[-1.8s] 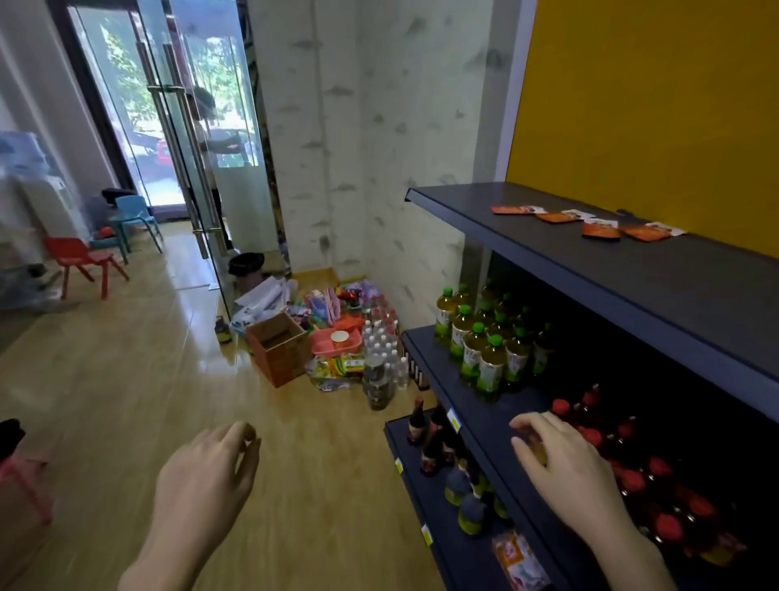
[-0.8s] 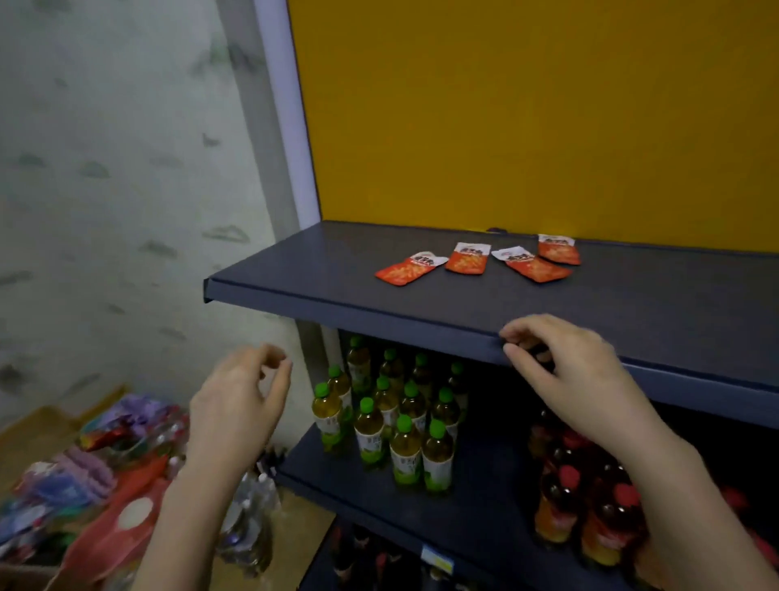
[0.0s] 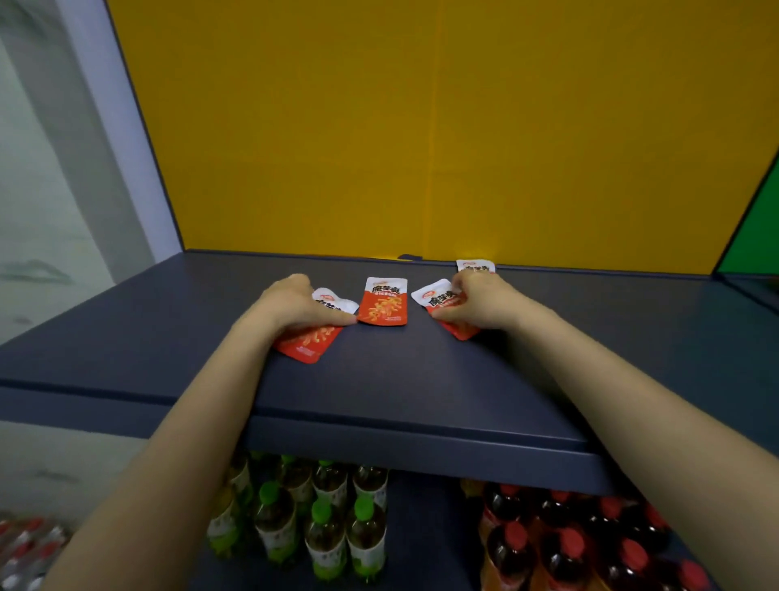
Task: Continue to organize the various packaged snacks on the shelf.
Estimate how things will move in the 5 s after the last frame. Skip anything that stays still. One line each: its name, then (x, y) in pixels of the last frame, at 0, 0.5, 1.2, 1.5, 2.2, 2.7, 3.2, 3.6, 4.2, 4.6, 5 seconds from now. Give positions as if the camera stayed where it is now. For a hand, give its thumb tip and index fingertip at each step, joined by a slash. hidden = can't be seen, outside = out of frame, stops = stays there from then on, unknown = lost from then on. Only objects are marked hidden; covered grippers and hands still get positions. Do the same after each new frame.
red and white snack packet: (316, 329) (389, 296) (385, 289) (430, 272) outside hidden hidden hidden hidden hidden hidden
red and white snack packet: (383, 301) (380, 308) (379, 302) (433, 287) outside hidden hidden hidden hidden hidden hidden
red and white snack packet: (446, 307) (486, 262) (486, 269) (628, 288) hidden hidden hidden hidden hidden hidden hidden
red and white snack packet: (476, 269) (473, 281) (474, 274) (585, 264) hidden hidden hidden hidden hidden hidden hidden
left hand: (353, 315)/(313, 307) (414, 274)/(389, 270) (402, 271)/(370, 257) (438, 252)/(441, 247) outside unknown
right hand: (430, 308)/(451, 288) (469, 262)/(498, 257) (473, 275)/(498, 274) (602, 287)/(609, 279) unknown

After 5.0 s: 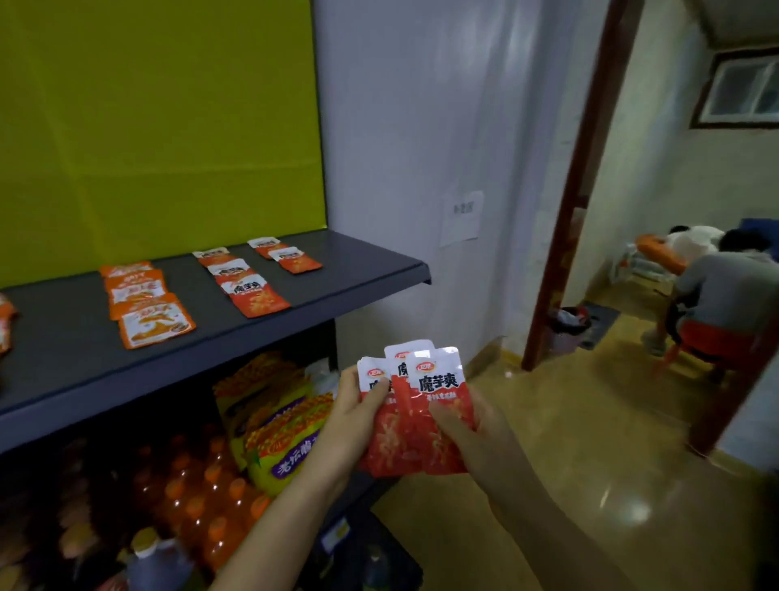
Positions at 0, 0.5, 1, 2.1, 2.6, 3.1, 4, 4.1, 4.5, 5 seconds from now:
red and white snack packet: (383, 420) (344, 351) (279, 316) (316, 279) (300, 249) (298, 248) (334, 242) (345, 240) (357, 230) (345, 247)
red and white snack packet: (374, 424) (336, 335) hidden hidden hidden hidden hidden hidden (341, 238) (364, 242)
red and white snack packet: (441, 409) (377, 323) (330, 258) (345, 263) stops
red and white snack packet: (408, 378) (341, 320) (258, 266) (307, 239) (339, 207) (322, 235) stops
left hand: (386, 373)/(381, 360) (338, 313)/(323, 308) (229, 255)/(228, 252) (287, 226)/(284, 224) (286, 208)/(272, 209) (286, 206)/(272, 207) (321, 206)/(312, 207) (332, 206)/(317, 208) (323, 229)/(317, 221) (349, 233)/(343, 225)
right hand: (430, 397)/(429, 377) (362, 311)/(355, 306) (327, 250)/(322, 251) (312, 218)/(308, 238) (340, 204)/(336, 207) (327, 227)/(333, 230) (337, 207)/(348, 239) (345, 221)/(363, 242) (353, 214)/(363, 233) (337, 235)/(362, 246)

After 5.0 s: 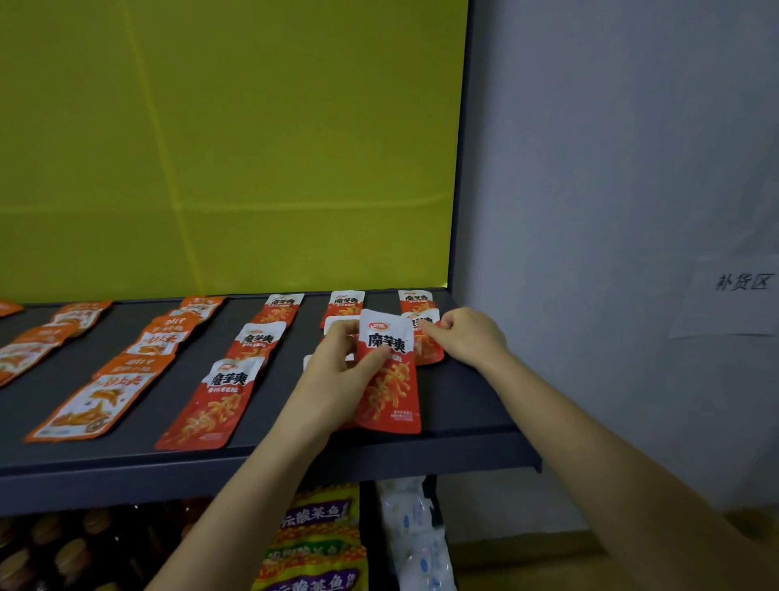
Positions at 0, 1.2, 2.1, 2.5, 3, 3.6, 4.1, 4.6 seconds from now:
red and white snack packet: (388, 372) (443, 389) (445, 387) (448, 384) stops
red and white snack packet: (332, 404) (332, 404) (332, 404) (332, 404) (332, 404) (327, 390) (333, 389) (334, 387)
left hand: (386, 339)/(381, 324) (434, 356)/(413, 342) (433, 350)/(418, 349) (430, 337)/(412, 315) (317, 357)/(296, 351) (329, 373)/(317, 356) (332, 370)/(319, 347) (260, 343)/(260, 325)
right hand: (419, 318)/(450, 345) (462, 334)/(467, 347) (443, 353)/(437, 327) (448, 342)/(444, 316) (369, 344)/(365, 322) (335, 366)/(351, 358) (340, 363)/(348, 343) (318, 331)/(326, 302)

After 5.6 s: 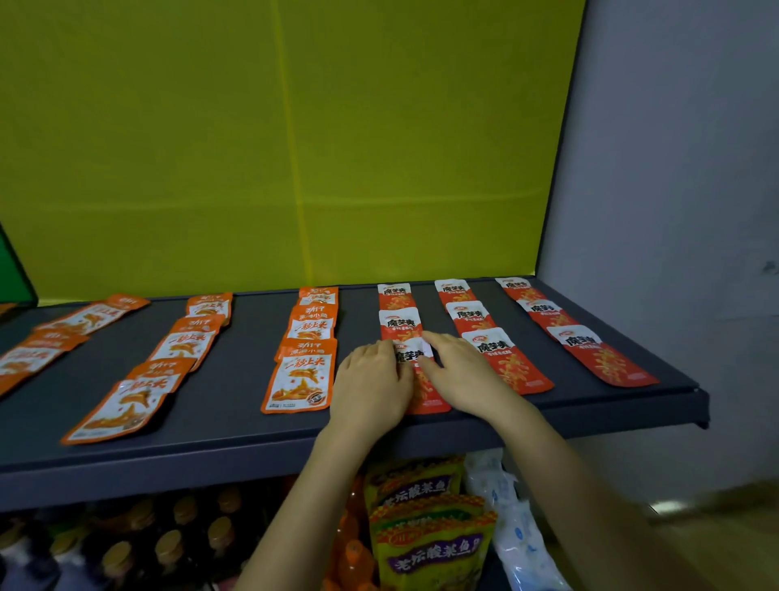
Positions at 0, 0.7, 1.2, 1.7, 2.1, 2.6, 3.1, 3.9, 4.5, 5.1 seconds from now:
left hand: (408, 350)/(394, 340) (282, 340)/(273, 337) (283, 357)/(286, 345) (283, 358)/(285, 338) (262, 349)/(271, 331) (131, 361)/(136, 362) (136, 366)/(152, 352) (167, 325)/(172, 318) (158, 323)/(171, 317) outside/(2, 307)
right hand: (419, 353)/(423, 342) (323, 337)/(325, 314) (305, 358)/(316, 349) (304, 359)/(315, 342) (293, 340)/(306, 309) (165, 355)/(193, 340) (155, 369)/(175, 347) (181, 337)/(219, 311) (185, 333)/(210, 325) (63, 305)/(86, 295)

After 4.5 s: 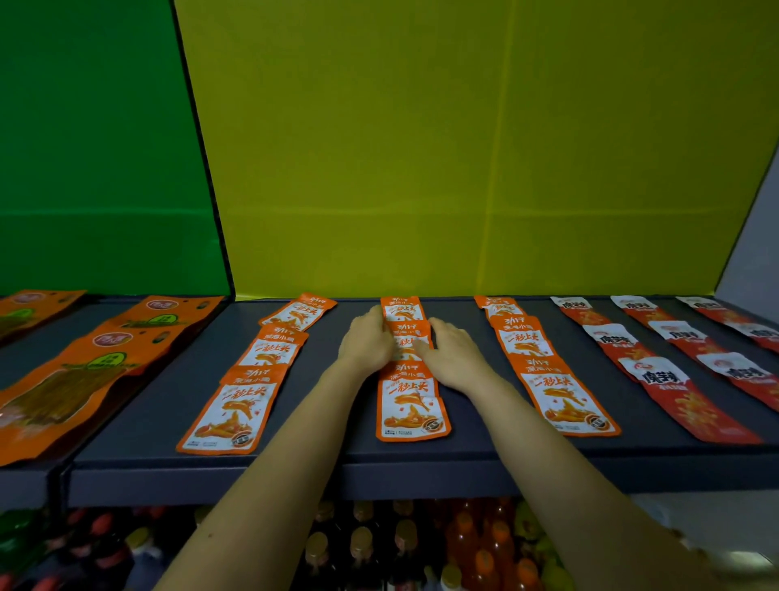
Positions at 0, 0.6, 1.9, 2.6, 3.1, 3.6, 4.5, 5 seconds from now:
left hand: (385, 325)/(385, 320) (239, 310)/(250, 301) (256, 326)/(257, 329) (220, 384)/(223, 385) (219, 386)/(224, 358) (195, 375)/(211, 365) (40, 360)/(62, 345) (16, 349)/(41, 343)
right hand: (413, 336)/(421, 330) (332, 304)/(335, 295) (288, 336)/(306, 312) (258, 390)/(290, 346) (233, 406)/(262, 353) (234, 401)/(261, 354) (80, 367)/(114, 350) (84, 367)/(141, 334)

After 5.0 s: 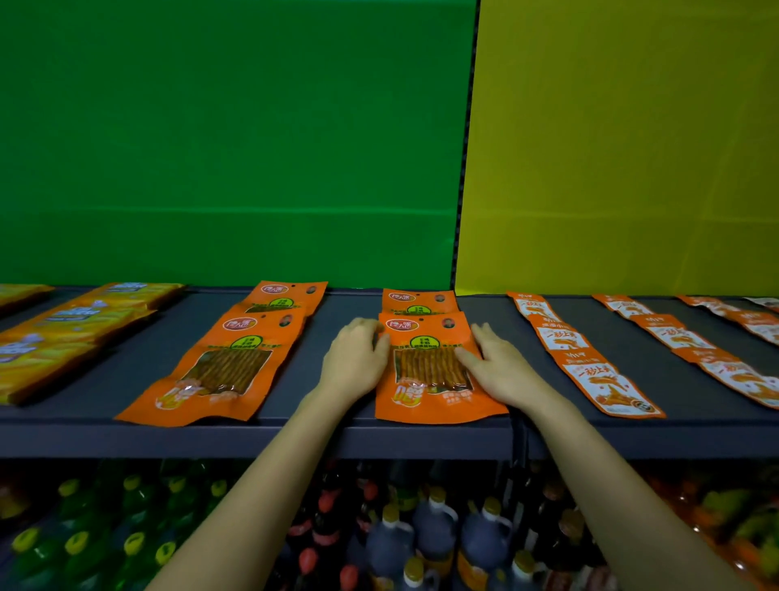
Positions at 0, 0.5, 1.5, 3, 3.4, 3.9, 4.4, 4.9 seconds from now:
yellow Cal Cheese wafer pack: (30, 368) (30, 368) (30, 368) (30, 368) (29, 370) outside outside outside
left hand: (387, 330)/(382, 326) (217, 310)/(217, 310) (208, 337)/(211, 314) outside/(9, 312) outside/(23, 319) outside outside outside
right hand: (453, 345)/(468, 320) (319, 313)/(340, 288) (267, 340)/(284, 316) (71, 329)/(119, 319) (55, 332)/(80, 324) (38, 352)/(96, 336) (12, 350)/(77, 334) outside

